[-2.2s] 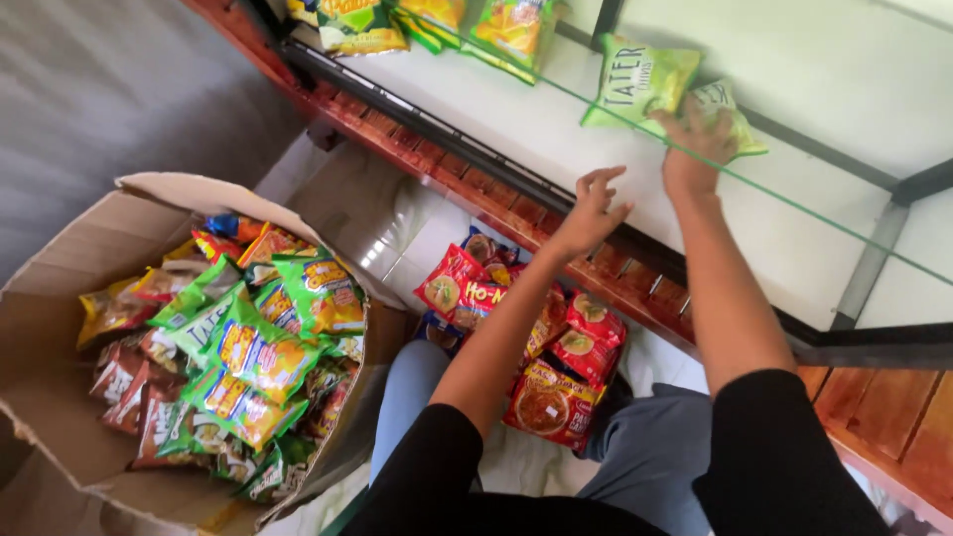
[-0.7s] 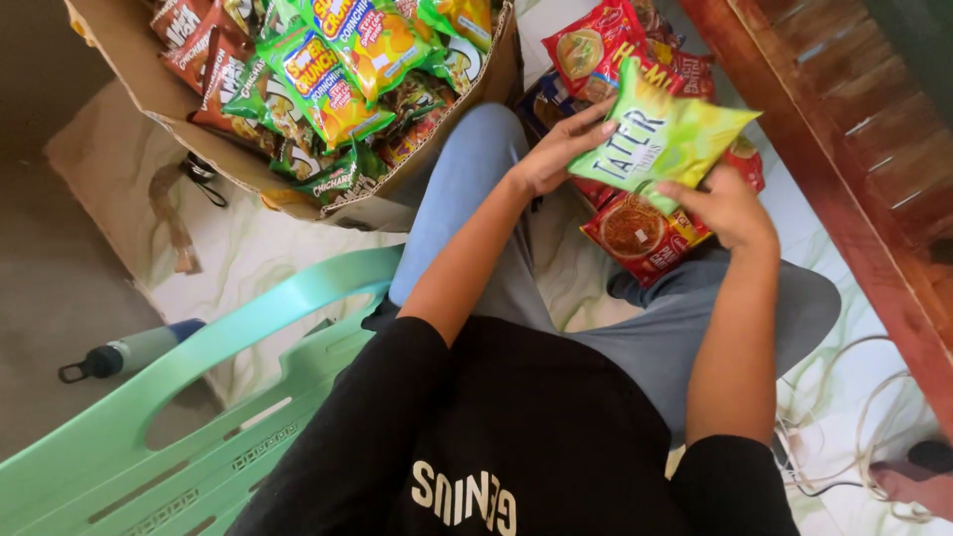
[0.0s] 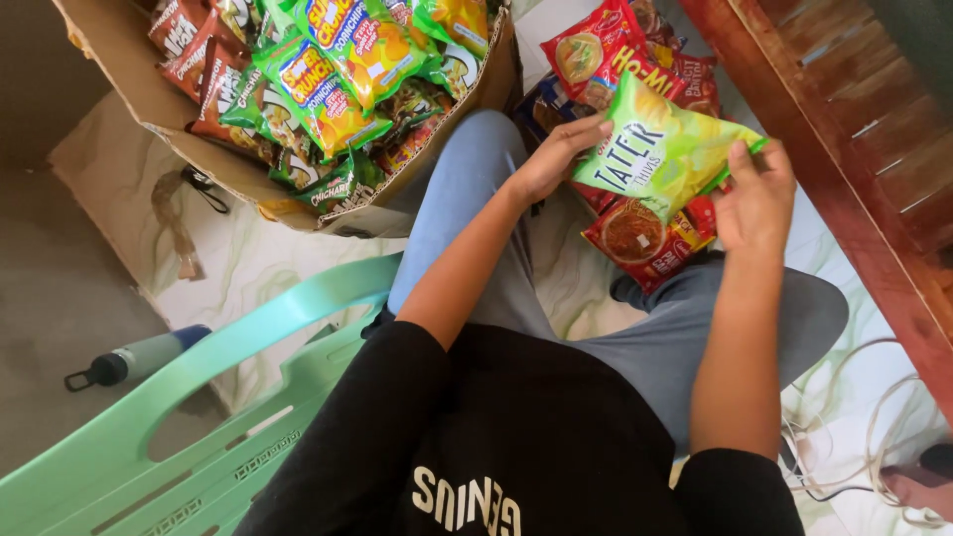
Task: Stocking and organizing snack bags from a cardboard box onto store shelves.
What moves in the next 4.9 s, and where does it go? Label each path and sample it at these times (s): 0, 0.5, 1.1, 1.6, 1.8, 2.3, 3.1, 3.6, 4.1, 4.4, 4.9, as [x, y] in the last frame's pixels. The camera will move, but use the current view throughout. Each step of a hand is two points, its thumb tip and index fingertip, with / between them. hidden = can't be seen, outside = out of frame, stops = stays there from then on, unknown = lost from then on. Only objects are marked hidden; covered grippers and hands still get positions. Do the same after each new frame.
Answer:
light green Tater Thins bag: [666, 152] [647, 154] [650, 118] [652, 123] [637, 105] [292, 155] [246, 229] stops
light green Tater Thins bag: hidden hidden hidden hidden hidden hidden hidden outside outside [497, 18] [264, 186]
left hand: [603, 119]/[623, 124] [606, 103]/[623, 109] [573, 89]/[604, 96] [620, 147]/[624, 113] [605, 134]/[600, 83] [265, 152]/[207, 98] [372, 148]/[348, 66] [942, 111]/[932, 77] [818, 13]/outside [481, 33]/outside [306, 199]/[226, 180]
right hand: [736, 143]/[741, 137] [714, 148]/[720, 148] [702, 142]/[700, 143] [708, 151]/[710, 145] [699, 109]/[698, 95] [335, 133]/[356, 48] [376, 146]/[353, 132] outside [781, 160]/[786, 108] [577, 101]/[614, 12] [338, 153]/[304, 131]

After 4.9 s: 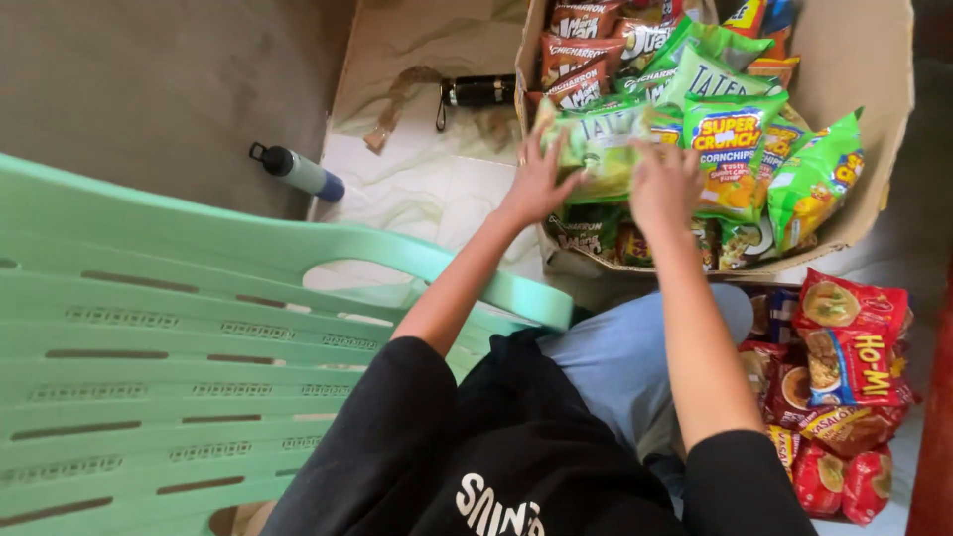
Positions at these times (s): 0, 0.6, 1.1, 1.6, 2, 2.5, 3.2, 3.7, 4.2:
light green Tater Thins bag: [599, 144] [602, 193] stops
left hand: [586, 173]/[558, 116] [878, 193]/[952, 97] outside outside outside outside outside outside outside/[937, 428]
right hand: [639, 168]/[638, 138] outside outside outside outside outside outside outside outside

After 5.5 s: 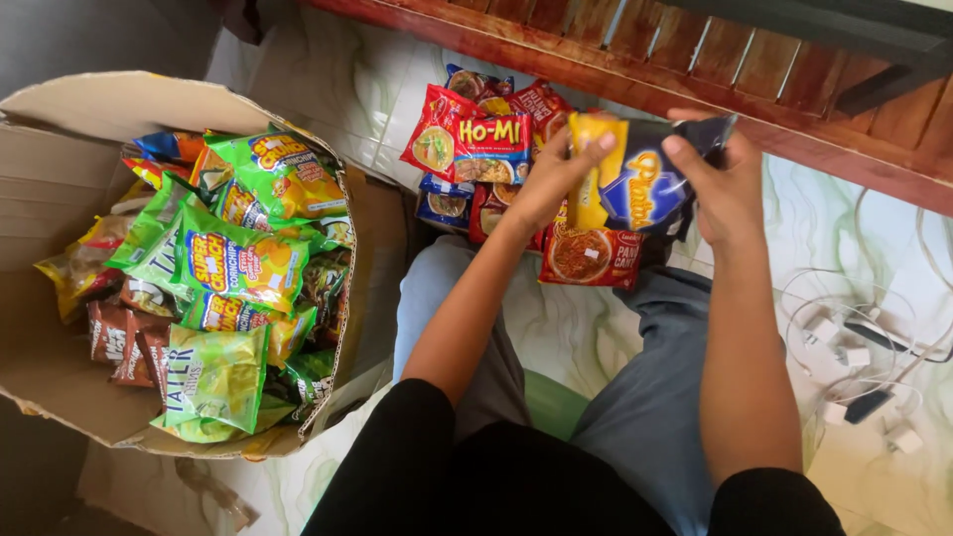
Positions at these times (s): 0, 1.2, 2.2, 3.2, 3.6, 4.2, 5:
light green Tater Thins bag: [216, 375] [216, 375] [216, 375] [216, 375] [216, 375] [203, 406] [233, 408]
navy and yellow Piattos bag: [643, 176] [616, 121] [607, 154] [562, 109] [347, 219] [275, 271] [285, 318]
green Super Crunch bag: [238, 265] [238, 265] [238, 265] [238, 265] [229, 295] [205, 241] [205, 241]
green Super Crunch bag: [238, 317] [238, 317] [238, 317] [238, 317] [202, 359] [168, 349] [197, 340]
left hand: [603, 132]/[613, 122] [592, 133]/[604, 122] [592, 124]/[590, 108] [463, 123]/[431, 93] [314, 288]/[322, 254] [307, 364]/[265, 328] [414, 168]/[339, 92]
right hand: [669, 143]/[679, 116] [703, 122]/[699, 123] [631, 164]/[648, 125] [581, 125]/[608, 91] [376, 206]/[381, 135] [306, 251]/[288, 215] [495, 75]/[474, 47]

